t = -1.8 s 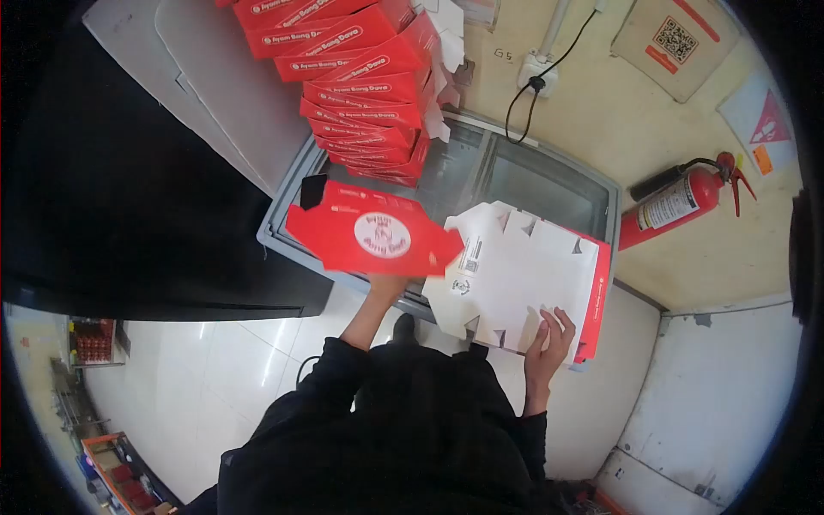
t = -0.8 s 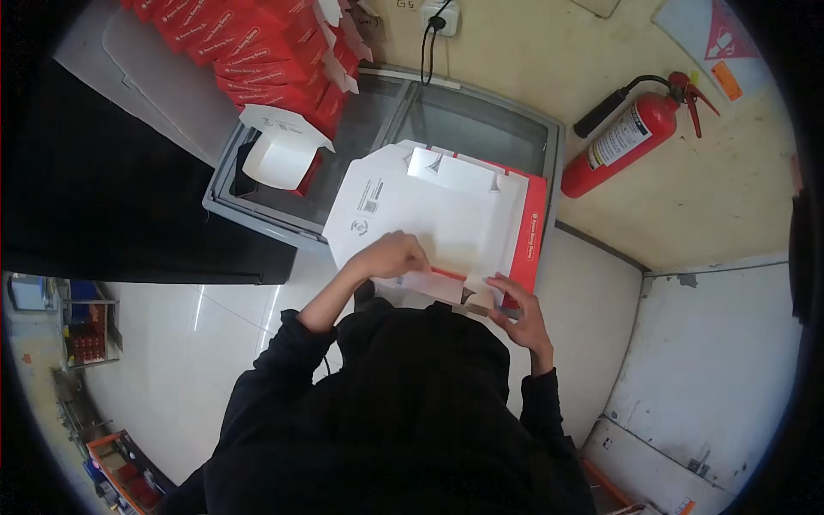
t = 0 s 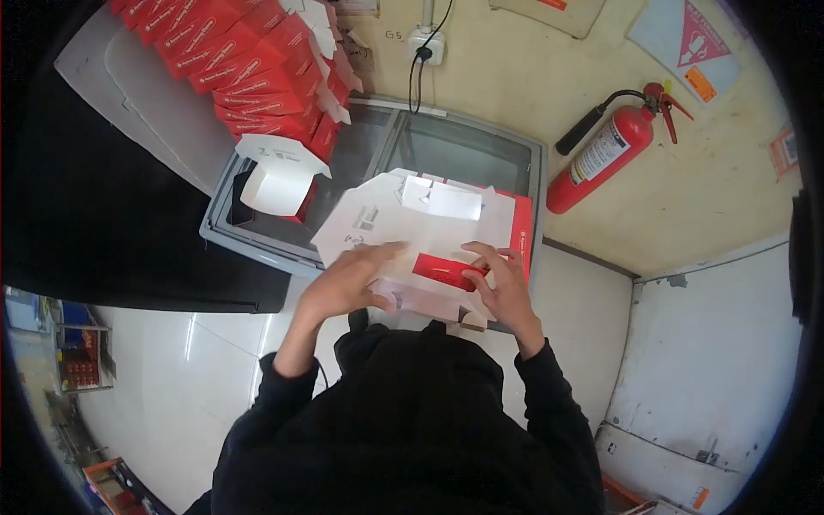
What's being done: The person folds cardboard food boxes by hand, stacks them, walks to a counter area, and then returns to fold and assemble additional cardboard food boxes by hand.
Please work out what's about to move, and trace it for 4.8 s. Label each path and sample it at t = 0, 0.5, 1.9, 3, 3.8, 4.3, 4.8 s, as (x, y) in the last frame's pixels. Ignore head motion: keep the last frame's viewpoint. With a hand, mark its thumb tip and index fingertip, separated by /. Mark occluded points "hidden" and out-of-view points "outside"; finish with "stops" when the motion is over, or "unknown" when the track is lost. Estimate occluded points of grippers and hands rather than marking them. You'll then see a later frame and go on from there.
red and white cardboard food box: (418, 238) (425, 221) (382, 219) (411, 221) (399, 230) (335, 186) (277, 171)
left hand: (398, 276)/(397, 267) (393, 255)/(391, 255) (381, 300)/(374, 295) (395, 289)/(391, 284) (375, 261)/(379, 244) (339, 247)/(337, 206) (318, 191)/(304, 166)
right hand: (468, 273)/(465, 255) (437, 270)/(430, 260) (386, 273)/(390, 237) (425, 262)/(425, 243) (407, 263)/(414, 259) (354, 232)/(344, 211) (436, 256)/(448, 234)

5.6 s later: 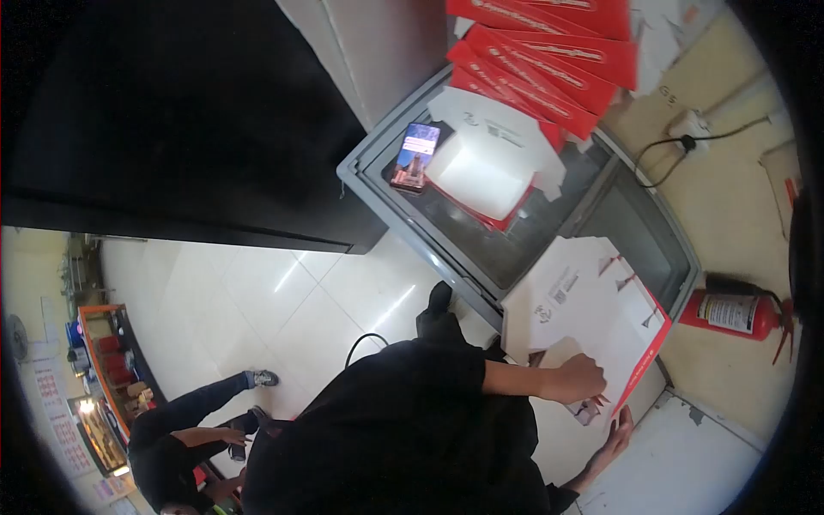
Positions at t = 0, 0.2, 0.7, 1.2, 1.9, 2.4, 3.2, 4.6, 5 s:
red and white cardboard food box: (586, 322) (585, 322) (586, 311) (587, 301) (621, 320) (637, 310) (648, 300) (501, 178) (501, 178)
red and white cardboard food box: hidden hidden hidden hidden (579, 365) (579, 365) (579, 365) (623, 340) (610, 335)
left hand: (584, 392)/(585, 387) (603, 366)/(600, 365) (608, 355)/(611, 350) (617, 354)/(621, 353) (598, 316)/(591, 304) (635, 333)/(635, 326) (606, 361)/(638, 348) (601, 377)/(603, 369) (585, 372)/(590, 365)
right hand: (629, 426)/(626, 408) (646, 428)/(643, 402) (644, 395)/(659, 379) (636, 374)/(642, 377) (662, 362)/(670, 356) (648, 354)/(655, 350) (664, 363)/(662, 340) (625, 389)/(637, 375) (605, 383)/(617, 369)

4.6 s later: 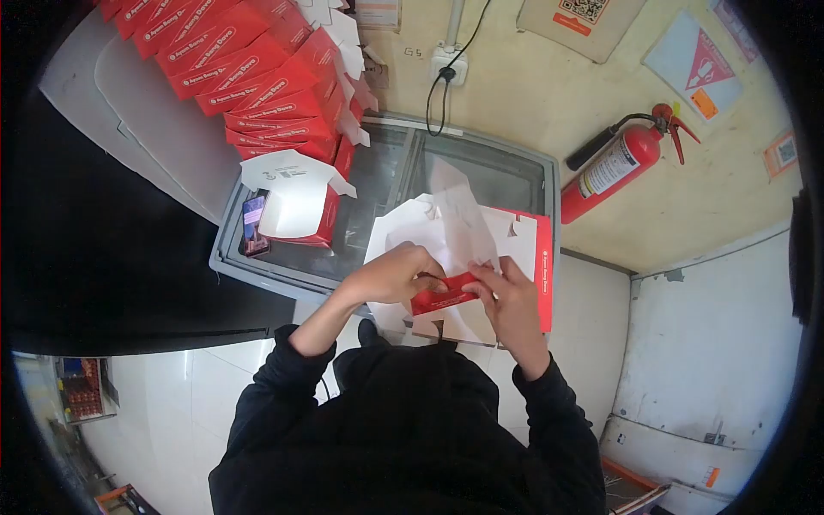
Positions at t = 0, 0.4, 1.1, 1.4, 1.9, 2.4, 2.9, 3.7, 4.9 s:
red and white cardboard food box: (448, 251) (432, 255) (417, 230) (407, 231) (284, 211) (292, 200) stops
red and white cardboard food box: (510, 247) (510, 247) (510, 247) (510, 247) (510, 247) (510, 247) (477, 272) (523, 290) (571, 320)
left hand: (439, 290)/(443, 284) (423, 295)/(429, 289) (395, 268)/(404, 240) (390, 271)/(407, 240) (319, 254)/(322, 237) (356, 232)/(346, 208) (463, 326)/(460, 319) (477, 300)/(477, 297) (452, 289)/(447, 274)
right hand: (472, 285)/(473, 266) (450, 292)/(454, 275) (438, 266)/(447, 256) (426, 266)/(427, 256) (377, 261)/(363, 225) (467, 300)/(473, 275) (528, 330)/(527, 316) (513, 308)/(520, 306) (514, 306)/(513, 297)

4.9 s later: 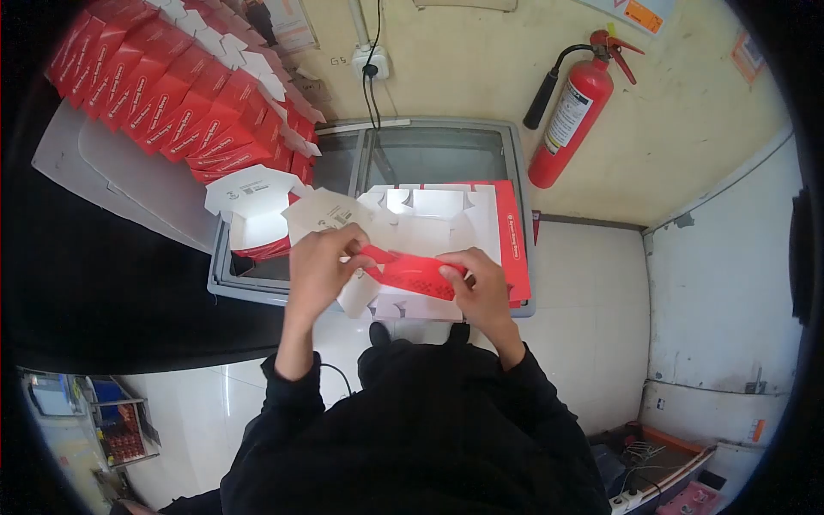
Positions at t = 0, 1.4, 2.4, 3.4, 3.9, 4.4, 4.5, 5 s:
red and white cardboard food box: (393, 251) (402, 211) (402, 235) (324, 189) (239, 211) (250, 208) stops
red and white cardboard food box: (418, 306) (418, 306) (418, 306) (418, 306) (418, 306) (418, 306) (418, 306) (390, 247)
left hand: (370, 261)/(359, 248) (435, 255)/(446, 226) (400, 263)/(402, 261) (366, 275)/(362, 227) (221, 267)/(210, 257) (217, 241)/(232, 230) (216, 241)/(229, 231) (431, 323)/(431, 298)
right hand: (445, 269)/(441, 261) (421, 279)/(459, 242) (433, 254)/(430, 231) (362, 230)/(367, 220) (272, 204)/(266, 183) (278, 230)/(290, 217) (277, 228)/(288, 213) (479, 238)/(482, 227)

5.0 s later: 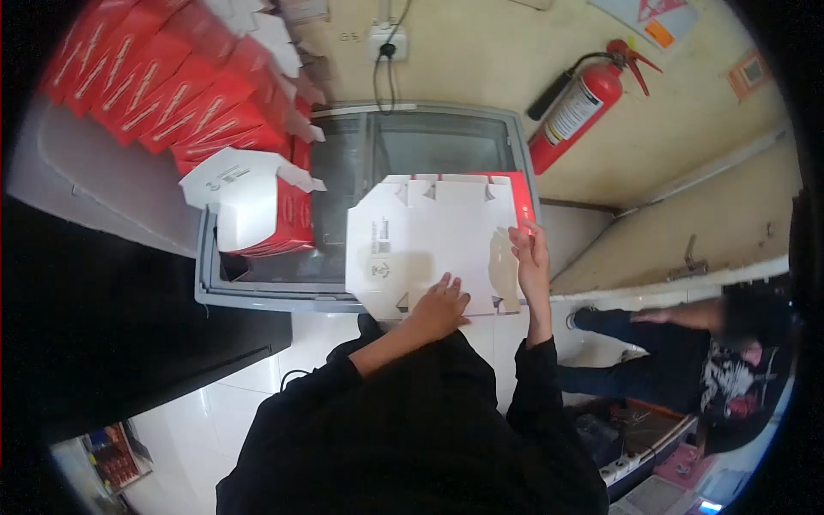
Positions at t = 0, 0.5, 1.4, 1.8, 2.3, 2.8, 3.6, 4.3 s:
red and white cardboard food box: (435, 247) (424, 243) (416, 231) (371, 176) (418, 166) (517, 161) (595, 251) (426, 185)
left hand: (464, 318)/(461, 292) (456, 302)/(451, 293) (452, 276)/(451, 263) (418, 223)/(405, 208) (522, 236)/(526, 228) (623, 279)/(635, 268) (636, 352)/(662, 341) (555, 255)/(543, 213)
right hand: (517, 235)/(517, 223) (521, 316)/(517, 289) (505, 261)/(506, 253) (485, 225)/(483, 219) (555, 259)/(559, 253) (647, 288)/(656, 277) (657, 475)/(662, 460) (500, 288)/(550, 260)

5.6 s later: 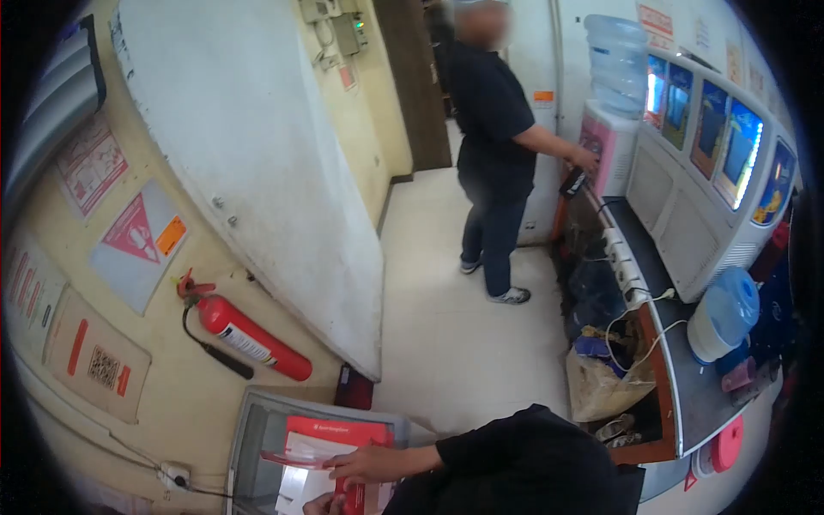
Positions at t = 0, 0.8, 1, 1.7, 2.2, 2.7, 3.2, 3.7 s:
red and white cardboard food box: (315, 474) (300, 417) (296, 415) outside outside outside stops
red and white cardboard food box: (353, 484) (353, 484) (353, 484) (353, 484) (353, 484) (353, 484) (353, 484) (340, 499)
left hand: (341, 495)/(342, 496) (329, 489)/(307, 465) (326, 477)/(302, 458) outside unknown
right hand: (348, 488)/(336, 478) (337, 436)/(324, 415) (343, 438)/(330, 413) outside outside outside outside (373, 480)/(365, 474)

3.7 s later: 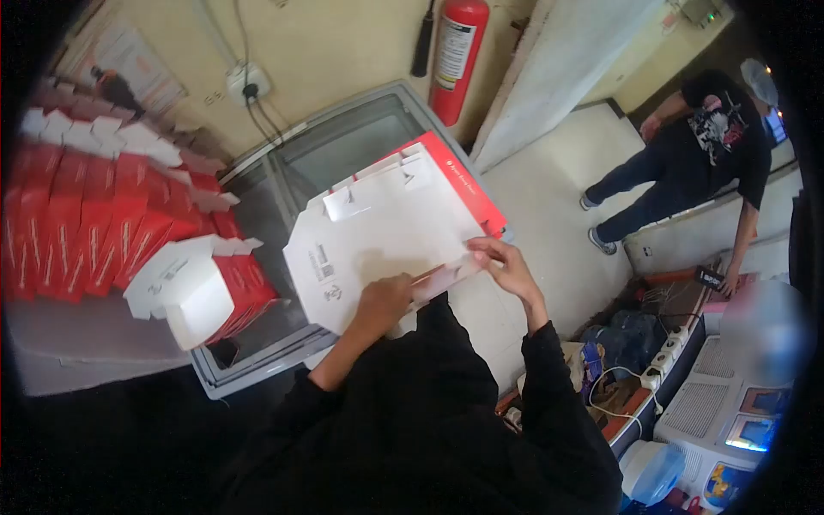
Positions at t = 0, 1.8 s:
red and white cardboard food box: (380, 238) (585, 245)
left hand: (412, 287)/(408, 286) (375, 209)/(370, 196)
right hand: (475, 256)/(471, 243) (417, 226)/(418, 216)

